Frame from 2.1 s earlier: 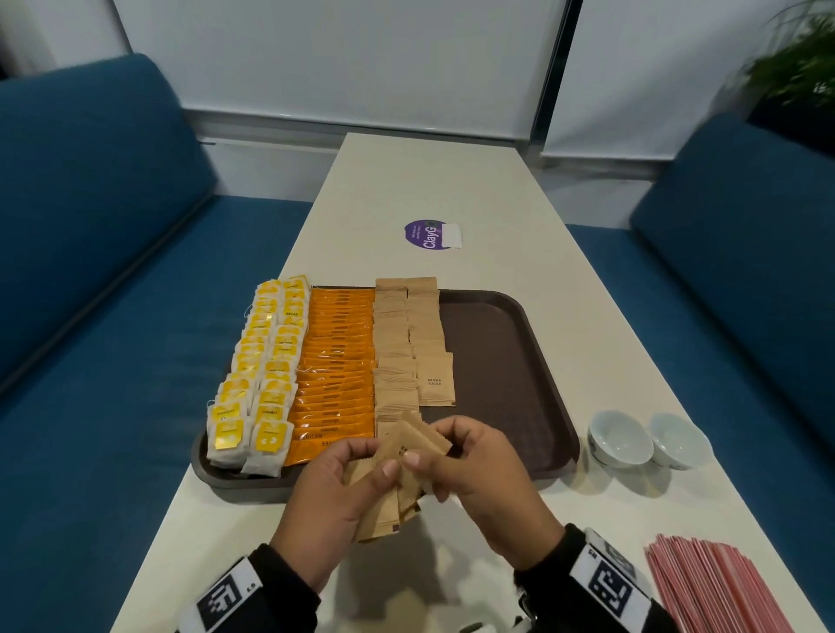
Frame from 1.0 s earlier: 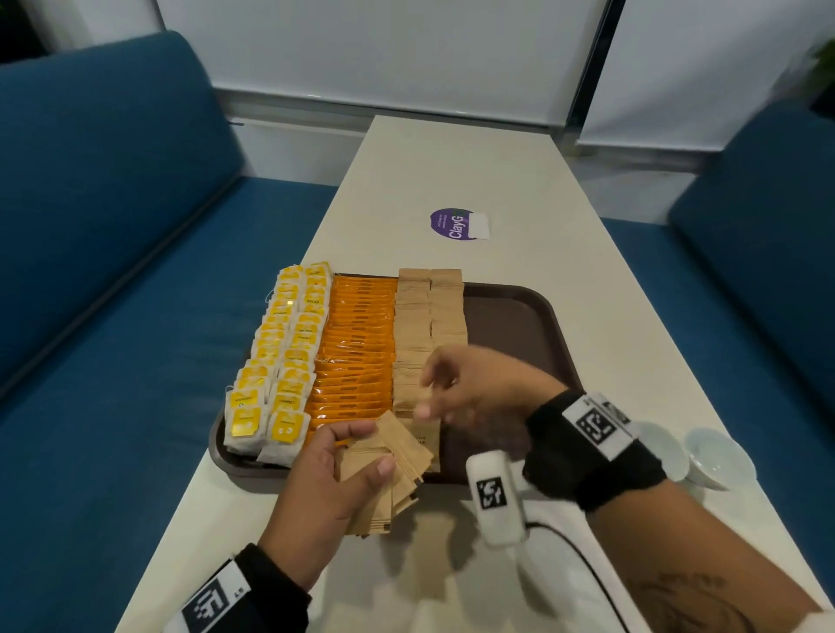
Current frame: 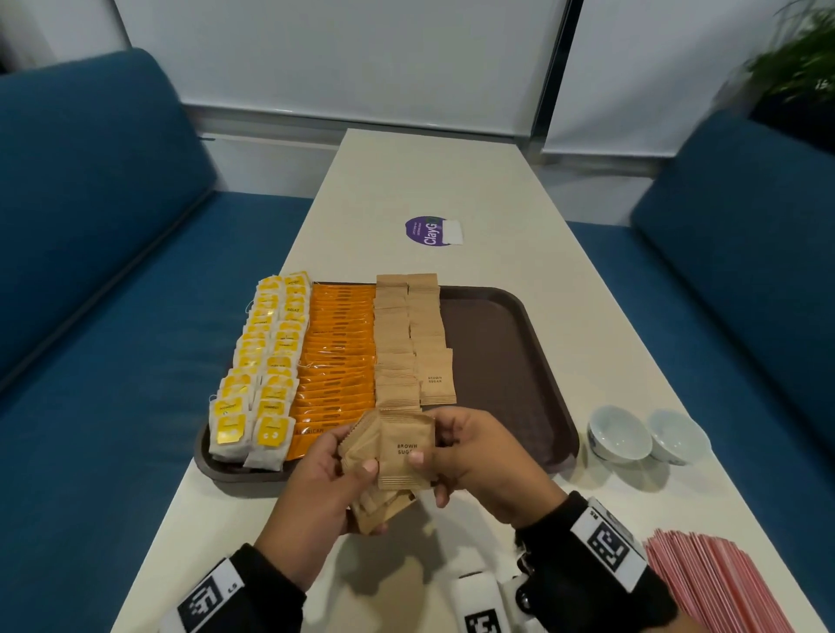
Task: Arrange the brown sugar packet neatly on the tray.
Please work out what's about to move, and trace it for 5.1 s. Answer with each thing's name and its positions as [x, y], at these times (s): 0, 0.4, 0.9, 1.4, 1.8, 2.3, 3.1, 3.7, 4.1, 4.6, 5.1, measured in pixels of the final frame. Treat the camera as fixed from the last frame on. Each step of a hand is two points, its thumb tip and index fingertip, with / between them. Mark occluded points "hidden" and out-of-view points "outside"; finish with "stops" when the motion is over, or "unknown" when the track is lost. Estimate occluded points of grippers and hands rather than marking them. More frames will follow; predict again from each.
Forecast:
stack of brown sugar packets: [376, 480] [372, 468] [365, 467] [381, 487] [375, 494] [360, 476] [366, 486] [373, 487] [369, 487] [371, 502] hidden
brown sugar packet: [406, 452] [456, 379] [436, 390] [436, 389] [436, 389] hidden hidden hidden hidden hidden hidden
brown sugar packet: hidden hidden hidden [400, 467] [417, 475] [440, 397] [435, 391] hidden hidden hidden hidden
brown sugar packet: hidden hidden hidden hidden hidden hidden [391, 470] [445, 403] [439, 406] [441, 404] hidden
brown sugar packet: hidden hidden hidden hidden hidden hidden hidden hidden hidden [394, 483] [445, 428]
left hand: [376, 459]/[378, 427] [367, 456]/[366, 425] [360, 455]/[356, 423] [365, 446]/[382, 436] [363, 452]/[374, 450] [350, 442]/[360, 438] [370, 447]/[373, 440] [376, 462]/[372, 447] [373, 463]/[367, 445] [381, 461]/[382, 446] [353, 448]/[368, 440]
right hand: [408, 456]/[396, 430] [461, 371]/[458, 368] [439, 370]/[449, 359] [396, 479]/[408, 436] [418, 460]/[426, 465] [453, 399]/[455, 400] [396, 464]/[412, 454] [454, 401]/[460, 396] [444, 387]/[460, 382] [396, 477]/[410, 443] [451, 421]/[469, 403]

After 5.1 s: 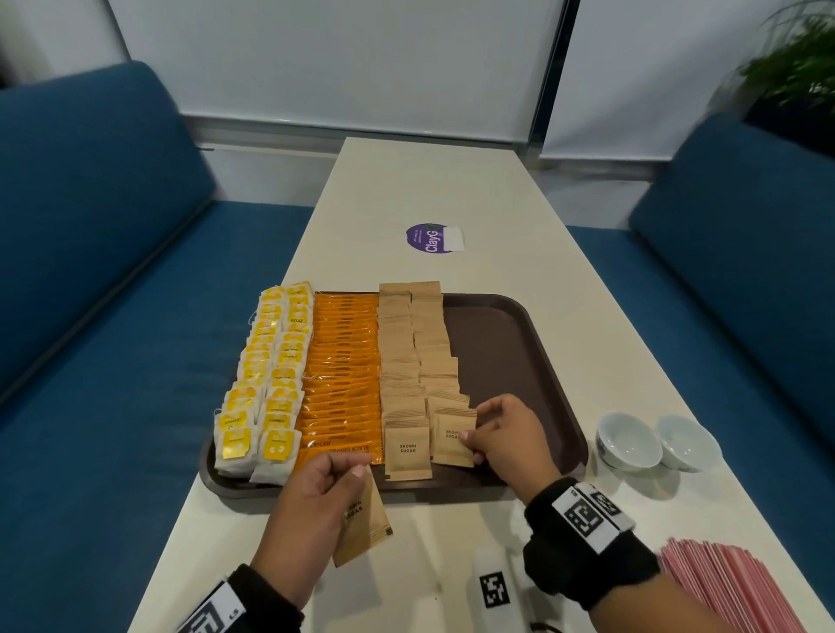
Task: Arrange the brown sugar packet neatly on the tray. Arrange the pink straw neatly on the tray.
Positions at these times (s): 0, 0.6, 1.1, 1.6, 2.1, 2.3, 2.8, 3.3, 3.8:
brown sugar packet: [361, 521] [382, 501] [404, 521] [453, 447] stops
bundle of pink straws: [731, 589] [731, 589] [731, 589] [731, 589] [731, 589] [731, 589] outside [730, 594] [713, 577]
left hand: [361, 461]/[376, 453] [358, 492]/[379, 452] [380, 498]/[402, 464] [355, 507]/[378, 482] [389, 550]/[411, 533] [450, 555]/[464, 544] [639, 600]/[645, 609] [688, 567]/[691, 586] [660, 563]/[685, 594]
right hand: [459, 431]/[476, 412] [462, 410]/[475, 394] [417, 521]/[430, 504] [463, 442]/[471, 435] [524, 472]/[529, 467] [636, 503]/[649, 489] [731, 601]/[773, 596] [710, 602]/[709, 568] [709, 587]/[698, 575]

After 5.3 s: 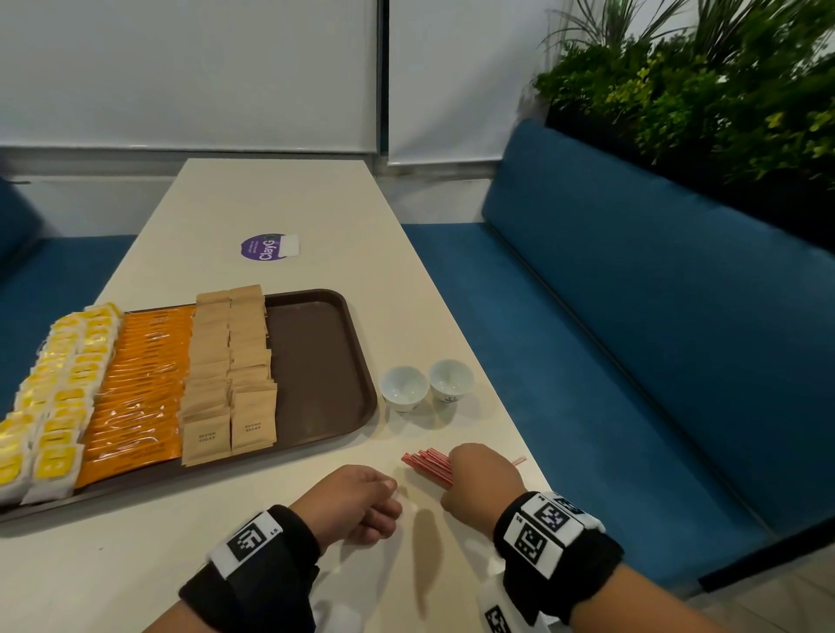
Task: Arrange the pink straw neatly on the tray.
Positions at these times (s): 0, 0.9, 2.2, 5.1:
bundle of pink straws: [441, 472] [416, 470] [351, 437] [320, 422]
left hand: [392, 487]/[399, 494] [384, 489]/[390, 497] [337, 416]/[379, 402] [364, 443]/[359, 426]
right hand: [452, 486]/[458, 484] [445, 470]/[431, 469] [335, 445]/[335, 443] [308, 488]/[297, 461]

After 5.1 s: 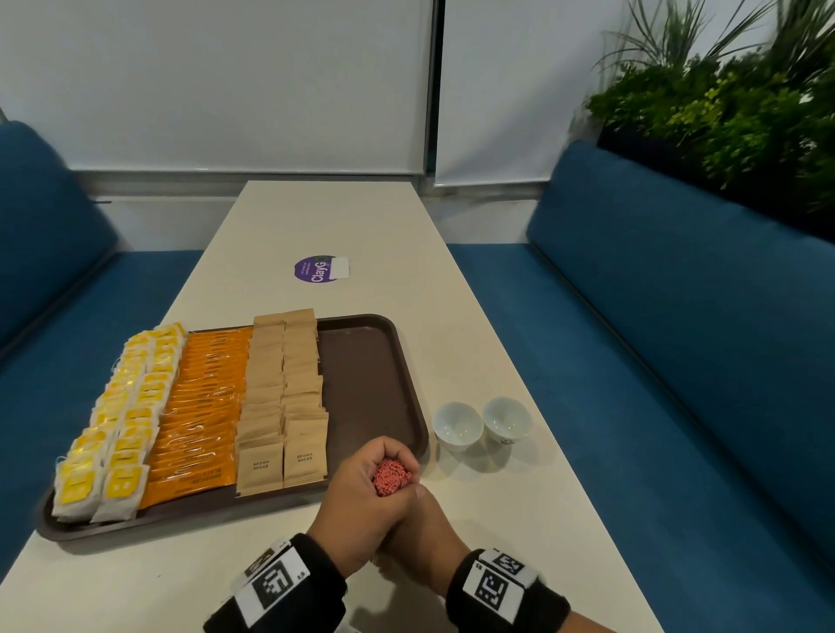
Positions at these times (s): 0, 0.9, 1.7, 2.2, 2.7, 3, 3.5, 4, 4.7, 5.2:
bundle of pink straws: [391, 483] [352, 369] [357, 372] [357, 367] [354, 362] [354, 359] [355, 360] [367, 338] stops
dark brown serving tray: [250, 420] [250, 420] [250, 420] [250, 420] [250, 420] [250, 420] [250, 420] [252, 415] [259, 400] [294, 351]
left hand: [423, 493]/[420, 476] [330, 357]/[341, 348] [332, 359]/[337, 360] [346, 366]/[352, 370] [346, 367]/[348, 371] [349, 373]/[355, 373] [370, 372]/[372, 350] [264, 504]/[276, 477] [173, 493]/[183, 489] [230, 414]/[241, 411]
right hand: [360, 532]/[349, 501] [328, 363]/[335, 355] [362, 360]/[379, 351] [358, 382]/[349, 362] [358, 381]/[354, 357] [360, 377]/[356, 364] [417, 370]/[416, 352] [401, 458]/[389, 450] [360, 445]/[356, 445] [376, 382]/[378, 384]

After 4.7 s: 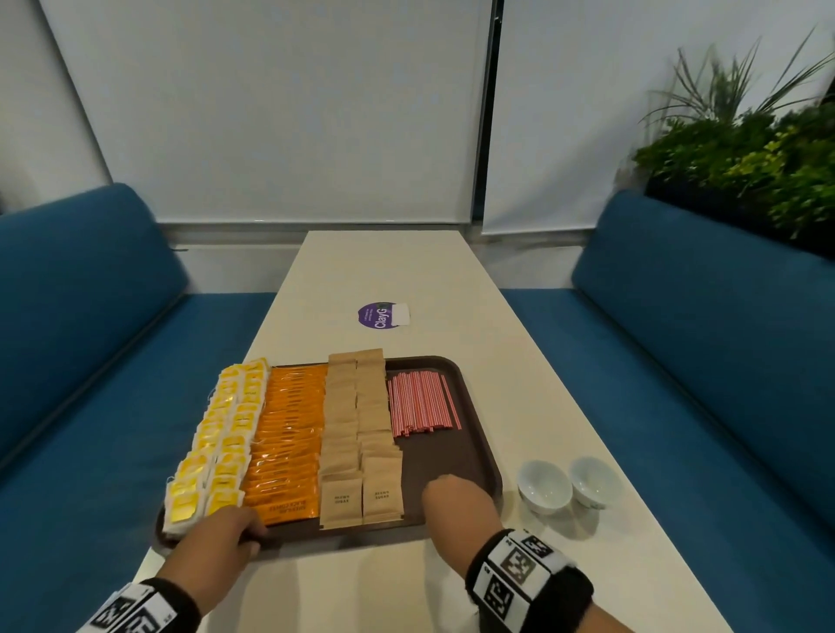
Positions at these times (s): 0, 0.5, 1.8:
dark brown serving tray: [337, 448] [368, 398] [410, 388]
small white cup: [544, 487] [544, 487] [570, 443]
small white cup: [596, 483] [596, 483] [590, 410]
left hand: [262, 542]/[273, 539] [311, 461]/[320, 458] [579, 470]/[560, 424]
right hand: [445, 502]/[438, 501] [454, 434]/[453, 436] [592, 436]/[565, 392]

